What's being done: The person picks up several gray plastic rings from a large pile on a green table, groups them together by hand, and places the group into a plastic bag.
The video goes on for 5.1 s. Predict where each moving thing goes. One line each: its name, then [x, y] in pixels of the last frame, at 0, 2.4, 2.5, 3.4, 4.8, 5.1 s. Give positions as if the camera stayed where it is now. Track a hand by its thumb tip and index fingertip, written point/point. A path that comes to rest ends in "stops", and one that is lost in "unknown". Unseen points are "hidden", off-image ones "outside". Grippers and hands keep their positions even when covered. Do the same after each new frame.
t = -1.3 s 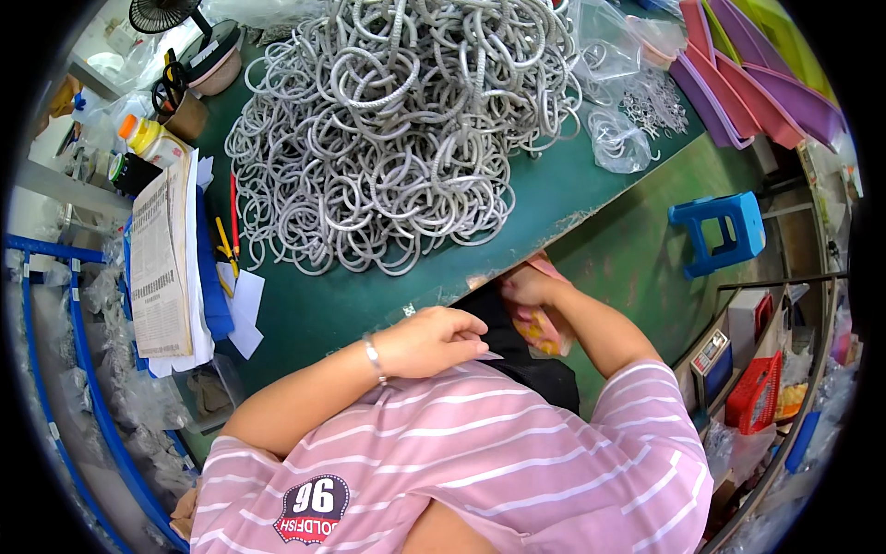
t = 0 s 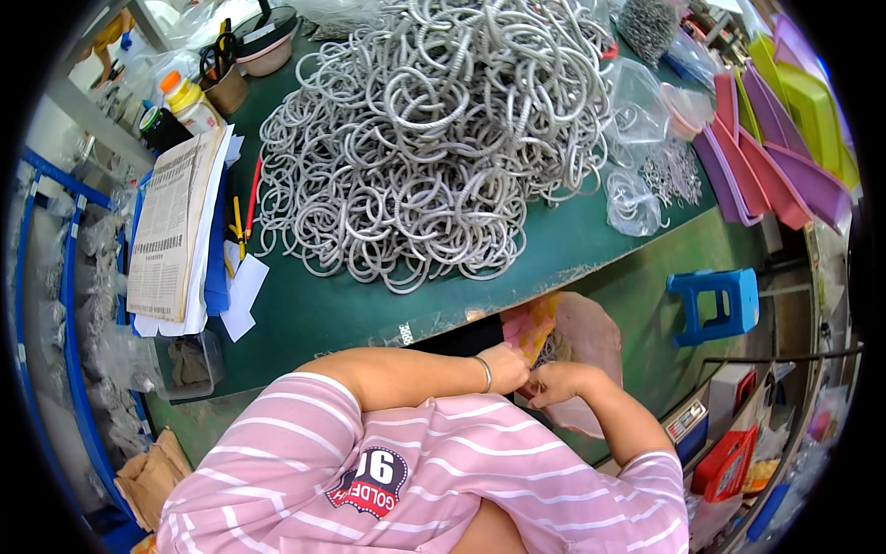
pink plastic bag: [570, 353] [544, 325] [544, 325] [527, 346] [449, 363] [449, 363]
bunch of gray plastic rings: hidden hidden hidden hidden [367, 213] [358, 170]
right hand: [532, 404]/[536, 392] [512, 300]/[510, 289] [509, 307]/[506, 294] [513, 358]/[525, 333] [385, 234]/[384, 220] [363, 181]/[374, 175]

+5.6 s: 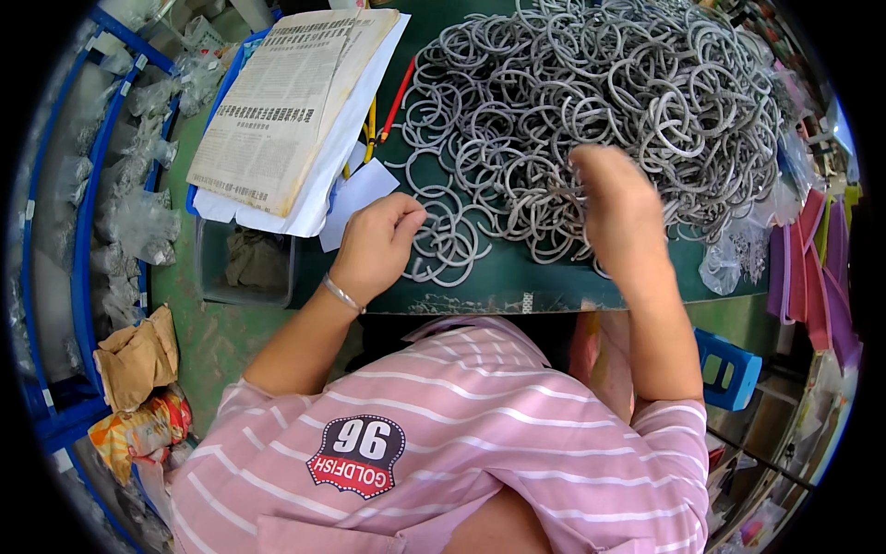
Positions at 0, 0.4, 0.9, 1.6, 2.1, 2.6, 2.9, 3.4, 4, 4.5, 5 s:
bunch of gray plastic rings: [435, 233] [424, 269] [427, 239] [397, 194] [435, 245] [395, 217] [446, 273] [438, 243] [459, 239] [435, 288] [439, 305]
bunch of gray plastic rings: [573, 169] [631, 201] [654, 233] [601, 228] [464, 235] [474, 236] [476, 241] [493, 257] [505, 272] [492, 287] [497, 294]
left hand: [417, 208]/[413, 209] [437, 259]/[417, 246] [424, 232]/[420, 231] [416, 211]/[407, 201] [429, 238]/[428, 227] [399, 214]/[385, 212] [452, 261]/[440, 247] [447, 232]/[451, 221] [446, 217]/[451, 210] [438, 277]/[426, 263] [431, 279]/[452, 276]
right hand: [595, 170]/[590, 157] [653, 207]/[654, 183] [660, 236]/[659, 228] [585, 237]/[601, 211] [477, 243]/[472, 228] [494, 263]/[491, 250] [501, 250]/[497, 233] [521, 260]/[508, 247] [526, 268]/[513, 247] [503, 277]/[508, 260] [505, 292]/[513, 286]

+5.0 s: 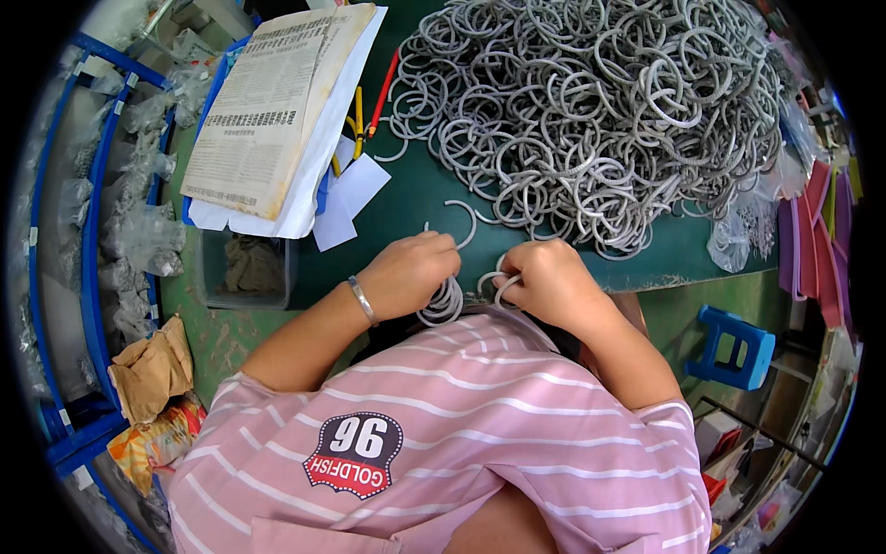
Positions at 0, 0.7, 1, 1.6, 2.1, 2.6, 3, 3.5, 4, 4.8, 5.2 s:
bunch of gray plastic rings: [440, 298] [418, 220] [444, 162] [445, 150] [413, 137] [424, 193] [454, 209] [465, 121] [452, 174] [444, 166] [460, 161]
bunch of gray plastic rings: [498, 284] [443, 255] [459, 282] [485, 285] [492, 280] [519, 242] [546, 255] [545, 258] [545, 241] [558, 245] [549, 245]
left hand: [430, 272]/[452, 268] [427, 193]/[405, 188] [446, 152]/[437, 141] [443, 140]/[445, 130] [406, 140]/[419, 115] [423, 188]/[425, 181] [457, 206]/[450, 199] [460, 116]/[448, 102] [460, 156]/[443, 144] [448, 131]/[435, 131] [461, 151]/[450, 128]
right hand: [507, 282]/[515, 275] [461, 245]/[456, 242] [479, 279]/[474, 268] [495, 291]/[499, 272] [504, 283]/[504, 270] [521, 235]/[513, 213] [529, 257]/[527, 241] [527, 267]/[522, 254] [526, 249]/[523, 227] [540, 248]/[536, 229] [532, 250]/[525, 233]

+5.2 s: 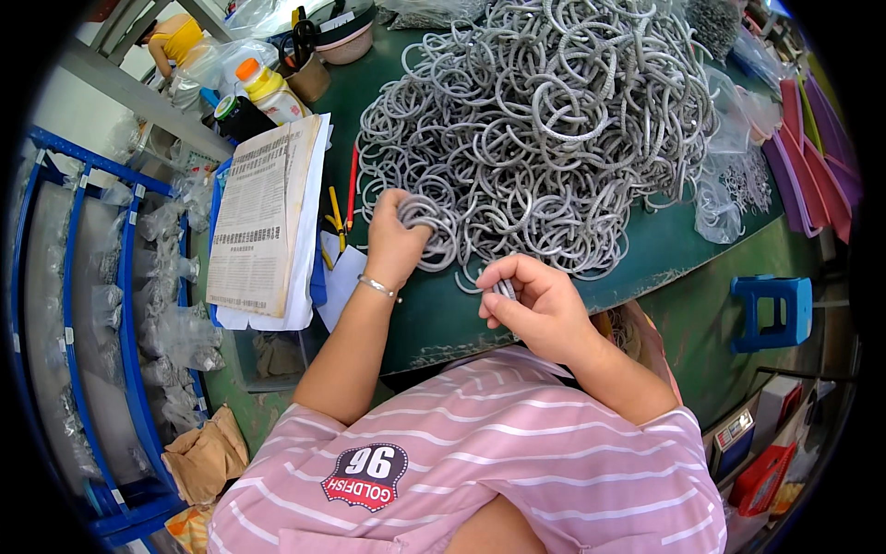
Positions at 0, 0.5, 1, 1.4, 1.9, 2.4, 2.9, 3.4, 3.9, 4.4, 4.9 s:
bunch of gray plastic rings: [429, 230] [428, 223] [429, 226] [422, 246] [422, 254] [395, 210] [409, 235] [416, 244] [411, 240] [417, 242] [423, 240]
bunch of gray plastic rings: [504, 289] [514, 292] [539, 305] [538, 304] [534, 306] [543, 304] [499, 263] [480, 219] [464, 183] [466, 202] [469, 220]
left hand: [428, 221]/[413, 204] [420, 219]/[425, 196] [428, 210]/[422, 196] [417, 228]/[422, 226] [426, 238]/[424, 236] [384, 193]/[386, 198] [393, 206]/[396, 222] [399, 220]/[392, 240] [404, 228]/[406, 222] [409, 231]/[410, 219] [414, 232]/[421, 224]
right hand: [489, 298]/[480, 285] [498, 300]/[491, 286] [526, 313]/[520, 300] [522, 315]/[516, 301] [518, 316]/[512, 303] [528, 306]/[521, 295] [487, 271]/[481, 246] [454, 227]/[454, 222] [464, 220]/[463, 218] [468, 205]/[465, 201] [463, 227]/[469, 225]

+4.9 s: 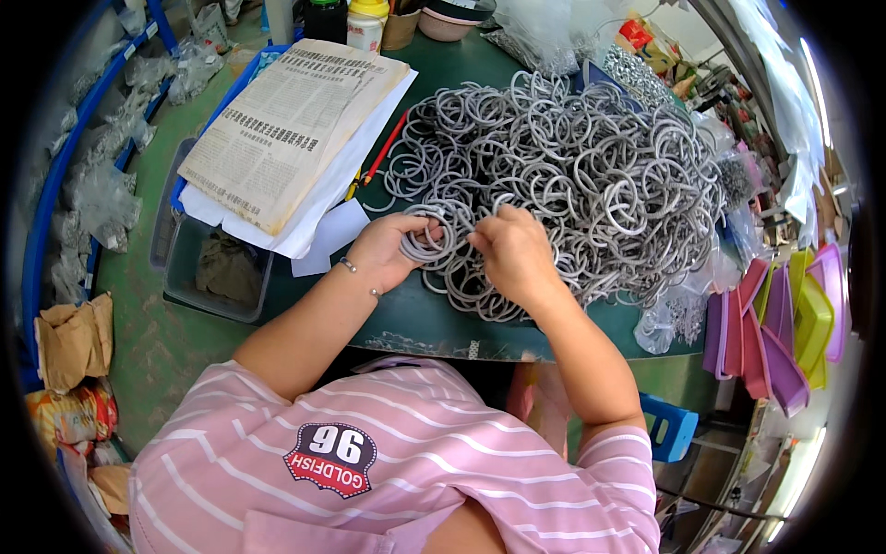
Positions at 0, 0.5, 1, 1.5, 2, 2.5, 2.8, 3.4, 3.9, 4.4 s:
bunch of gray plastic rings: [428, 233] [404, 235] [404, 249] [405, 255] [394, 262] [392, 294] [387, 285] [390, 285] [407, 264] [450, 240]
bunch of gray plastic rings: [485, 238] [512, 224] [502, 228] [474, 235] [450, 202] [442, 260] [448, 270] [519, 187] hidden hidden
left hand: [424, 221]/[433, 218] [408, 225]/[412, 220] [397, 239]/[409, 233] [399, 244]/[410, 239] [384, 248]/[395, 244] [384, 278]/[390, 276] [378, 278]/[385, 271] [377, 270]/[388, 266] [387, 239]/[410, 243] [390, 249]/[412, 239]
right hand: [476, 241]/[482, 242] [509, 234]/[516, 236] [511, 231]/[514, 227] [484, 236]/[497, 239] [463, 193]/[455, 183] [455, 279]/[447, 261] [469, 249]/[458, 236] [555, 199]/[546, 179] [411, 268]/[411, 222] [429, 266]/[454, 205]

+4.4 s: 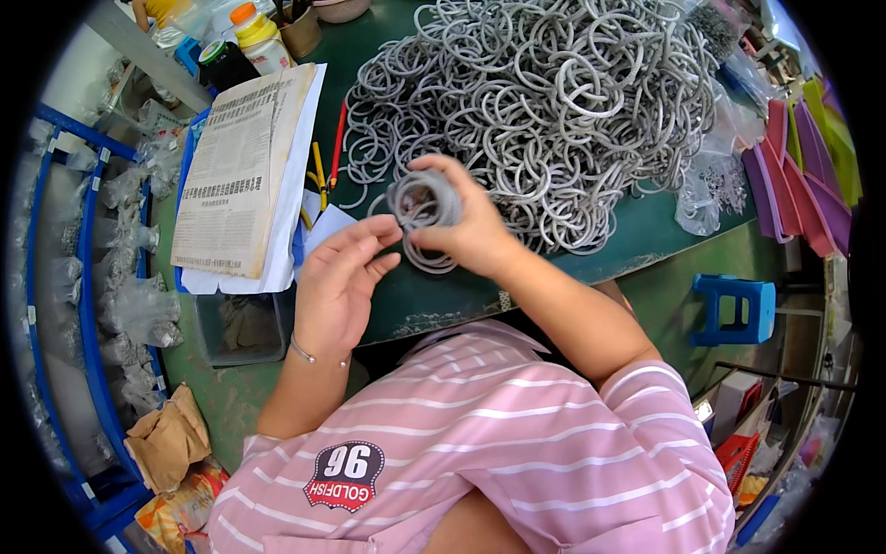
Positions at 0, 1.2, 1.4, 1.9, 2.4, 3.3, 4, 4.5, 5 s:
pink plastic bag: [612, 294] [597, 341] [605, 334] [618, 302] stops
few gray plastic rings: hidden [469, 246] [476, 246] [465, 249] [435, 229] [474, 262] [430, 228] [375, 214] [415, 231]
few gray plastic rings: hidden hidden hidden [508, 249] [495, 250] [510, 251] [520, 267] [529, 277] [561, 283]
left hand: [362, 242]/[382, 223] [450, 260]/[449, 235] [469, 273]/[468, 249] [455, 275]/[452, 261] [425, 213]/[431, 211] [469, 286]/[472, 268] [440, 206]/[433, 201] [393, 217]/[393, 203] [423, 234]/[416, 212]
right hand: [414, 239]/[412, 168] [603, 318]/[601, 295] [608, 319]/[606, 310] [511, 275]/[514, 252] [509, 262]/[513, 252] [526, 266]/[525, 251] [539, 269]/[538, 261] [539, 281]/[534, 269] [564, 278]/[565, 271]

